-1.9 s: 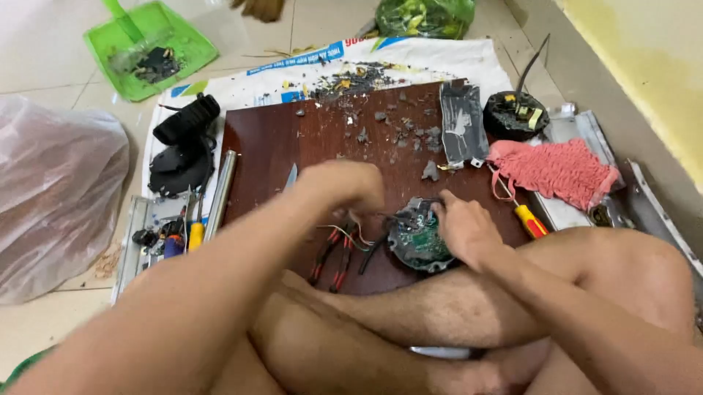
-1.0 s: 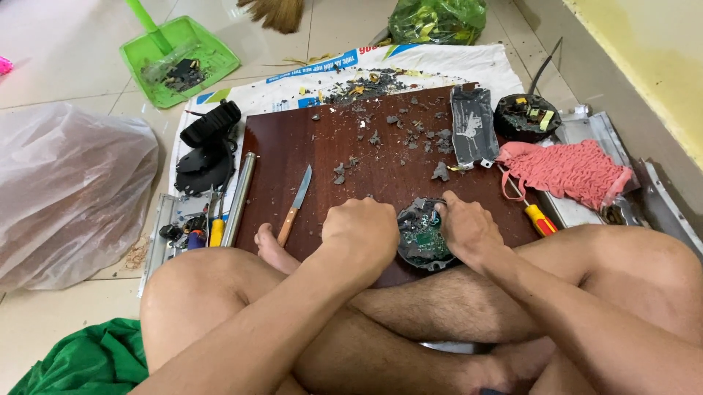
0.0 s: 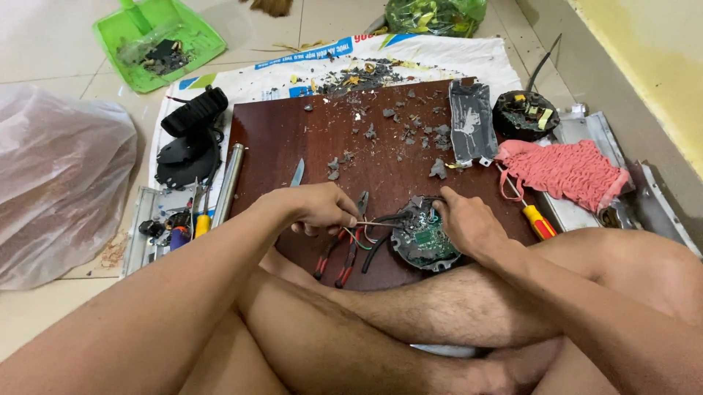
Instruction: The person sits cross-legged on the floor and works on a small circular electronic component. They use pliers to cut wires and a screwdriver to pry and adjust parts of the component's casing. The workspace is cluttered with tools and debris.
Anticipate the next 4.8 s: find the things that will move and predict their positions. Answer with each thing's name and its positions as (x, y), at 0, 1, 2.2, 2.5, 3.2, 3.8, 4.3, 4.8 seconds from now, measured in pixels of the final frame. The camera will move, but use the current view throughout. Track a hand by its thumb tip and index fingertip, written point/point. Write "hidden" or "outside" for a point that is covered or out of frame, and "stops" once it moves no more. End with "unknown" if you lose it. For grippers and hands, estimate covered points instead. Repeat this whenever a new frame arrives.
round black casing with green circuit board and cable: (426, 235) (436, 227) (435, 225) (436, 228) (433, 224) (437, 224) (428, 227) (432, 227)
thin blue-handled screwdriver: (357, 223) hidden (380, 213) (377, 211) (374, 218) (372, 225) stops
left hand: (347, 222)/(354, 223) (387, 238)/(389, 233) (359, 219)/(361, 218) (353, 210)/(356, 217) (379, 227)/(377, 229) (358, 235)/(354, 232) (372, 231)/(371, 238) (353, 231)/(356, 233)
right hand: (434, 207)/(437, 202) (444, 206)/(445, 206) (444, 201)/(444, 198) (442, 208)/(442, 195) (440, 201)/(444, 204) (448, 196)/(451, 198) (439, 202)/(441, 204) (442, 203)/(443, 203)

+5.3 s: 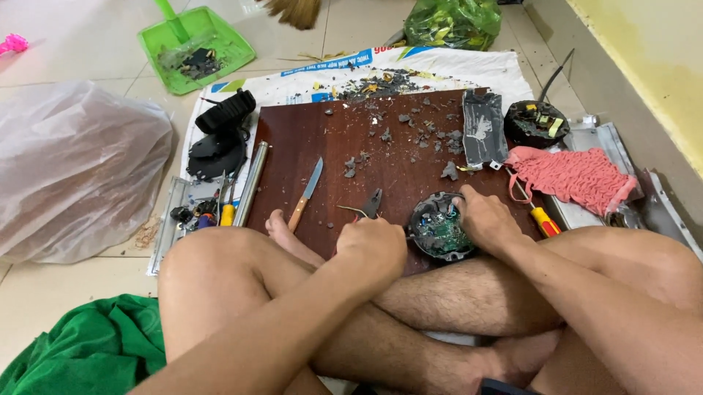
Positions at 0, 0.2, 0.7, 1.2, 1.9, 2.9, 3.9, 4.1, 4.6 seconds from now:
thin blue-handled screwdriver: hidden hidden hidden hidden (391, 230) (393, 223) (393, 237) (386, 241) (364, 253)
left hand: (386, 250)/(381, 256) (385, 246)/(383, 251) (399, 259)/(402, 263) (387, 244)/(391, 253) (391, 235)/(388, 236) (392, 236)/(386, 240) (378, 246)/(377, 250) (377, 241)/(378, 246) (367, 263)/(371, 268)
right hand: (452, 203)/(452, 204) (453, 204)/(454, 205) (456, 200)/(457, 203) (457, 198)/(459, 203) (461, 201)/(463, 202) (464, 198)/(468, 201) (460, 199)/(461, 198) (453, 200)/(453, 198) (407, 193)/(456, 188)

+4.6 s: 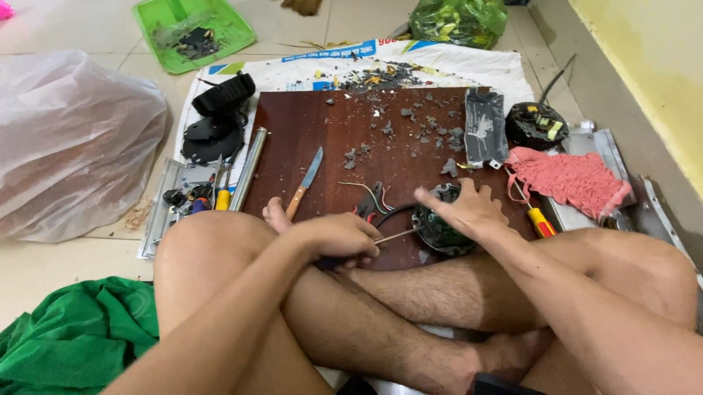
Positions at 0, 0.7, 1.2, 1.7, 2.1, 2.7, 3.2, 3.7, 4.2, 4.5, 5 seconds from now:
round black casing with green circuit board and cable: (445, 219) (448, 223) (449, 220) (450, 222) (463, 225) (463, 225) (463, 225) (459, 224) (456, 223) (457, 223) (456, 229)
thin blue-handled screwdriver: (371, 244) (354, 221) (355, 220) (335, 203) (345, 204) (345, 193) (334, 208) stops
yellow and red handled screwdriver: (532, 210) (532, 210) (532, 210) (532, 210) (529, 212) (525, 215) (430, 195) (404, 229) (400, 231) (401, 232) (408, 239)
left hand: (372, 254)/(376, 259) (347, 229)/(350, 224) (347, 230)/(349, 227) (335, 219)/(330, 211) (342, 226)/(334, 214) (360, 213)/(352, 203) (438, 224)/(430, 215) (407, 239)/(400, 234) (400, 242)/(396, 232) (399, 243)/(392, 237) (404, 227)/(411, 242)
right hand: (414, 186)/(462, 183) (447, 218)/(470, 199) (446, 221)/(467, 196) (444, 216)/(481, 200) (477, 174)/(500, 190) (510, 207)/(535, 209) (433, 184)/(452, 197) (451, 216)/(469, 201) (455, 218)/(473, 197) (455, 219)/(475, 197) (439, 226)/(451, 196)

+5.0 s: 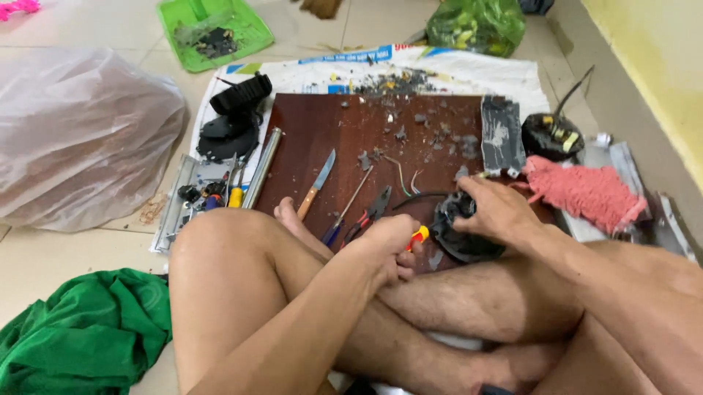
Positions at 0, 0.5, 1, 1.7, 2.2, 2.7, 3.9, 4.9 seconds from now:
left hand: (415, 223)/(422, 238) (436, 241)/(435, 242) (443, 245)/(442, 249) (433, 232)/(434, 224) (422, 251)/(415, 224) (414, 225)/(401, 232) (411, 222)/(405, 228) (431, 239)/(431, 245)
right hand: (450, 224)/(462, 194) (463, 222)/(476, 194) (463, 222)/(477, 195) (464, 227)/(477, 200) (466, 227)/(480, 203) (466, 229)/(475, 199) stops

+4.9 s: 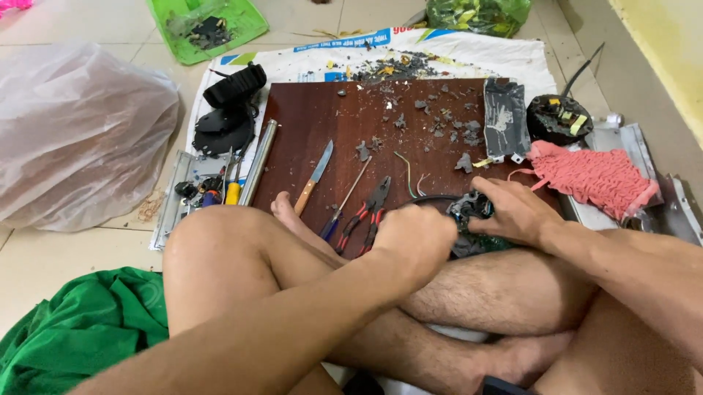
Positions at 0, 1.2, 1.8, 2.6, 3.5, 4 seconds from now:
left hand: (431, 237)/(431, 243) (408, 230)/(404, 243) (444, 205)/(447, 211) (429, 246)/(427, 256) (422, 217)/(421, 231) (424, 246)/(419, 249)
right hand: (467, 226)/(474, 195) (469, 224)/(473, 191) (475, 225)/(478, 191) (482, 232)/(480, 198) stops

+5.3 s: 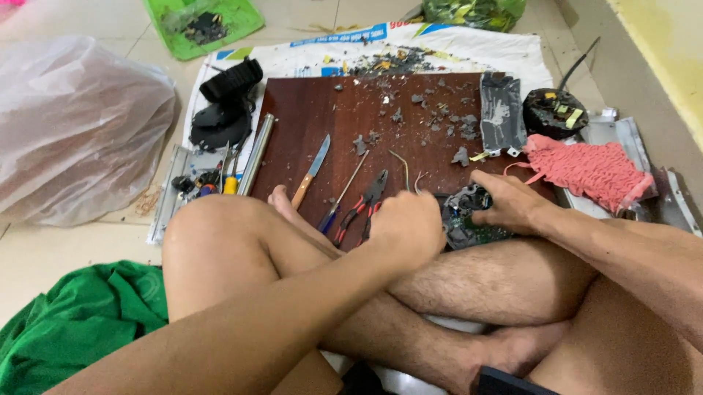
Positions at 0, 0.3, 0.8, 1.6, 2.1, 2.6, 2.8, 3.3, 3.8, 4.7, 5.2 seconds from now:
yellow and red handled screwdriver: hidden (426, 229) (426, 231) (426, 235) (420, 232) (413, 229) (410, 228) (417, 230) (425, 232) (401, 218) (393, 205)
left hand: (431, 231)/(418, 219) (422, 220)/(421, 229) (418, 223)/(418, 223) (419, 223)/(428, 240) (422, 223)/(410, 223) (425, 226)/(422, 221) (401, 213)/(397, 225) (430, 221)/(406, 226) (424, 242)/(407, 242) (408, 227)/(396, 235) (396, 211)/(396, 232)
right hand: (475, 221)/(473, 190) (478, 222)/(475, 190) (477, 219)/(473, 188) (483, 214)/(471, 180) (476, 220)/(464, 184) (474, 219)/(465, 184) (474, 221)/(466, 188) (469, 220)/(476, 189) (470, 216)/(479, 189) (463, 216)/(460, 202) (456, 219)/(453, 206)

